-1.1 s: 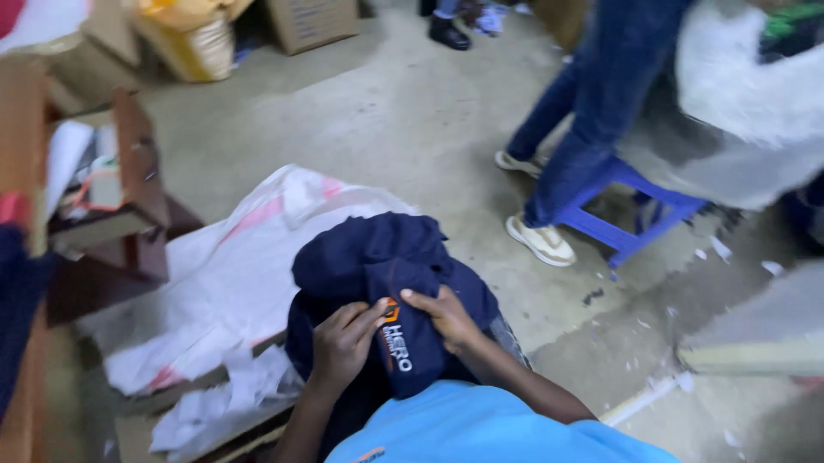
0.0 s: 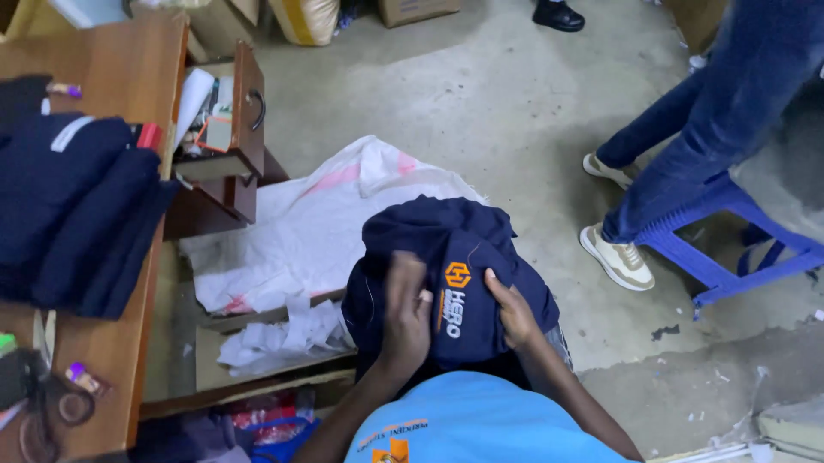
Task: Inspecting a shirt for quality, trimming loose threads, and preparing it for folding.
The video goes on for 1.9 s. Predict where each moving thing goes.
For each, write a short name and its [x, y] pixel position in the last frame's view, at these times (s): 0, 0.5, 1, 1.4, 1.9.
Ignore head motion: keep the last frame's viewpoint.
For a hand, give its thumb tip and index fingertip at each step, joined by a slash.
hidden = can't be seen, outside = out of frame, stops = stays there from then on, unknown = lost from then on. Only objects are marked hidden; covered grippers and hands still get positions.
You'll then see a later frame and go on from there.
left hand: [428, 297]/[429, 271] [430, 285]/[436, 282] [414, 280]/[412, 260] [449, 314]/[443, 277] [448, 324]/[452, 298]
right hand: [487, 272]/[477, 270] [451, 340]/[446, 293] [488, 281]/[483, 276] [475, 286]/[474, 263] [489, 276]/[484, 265]

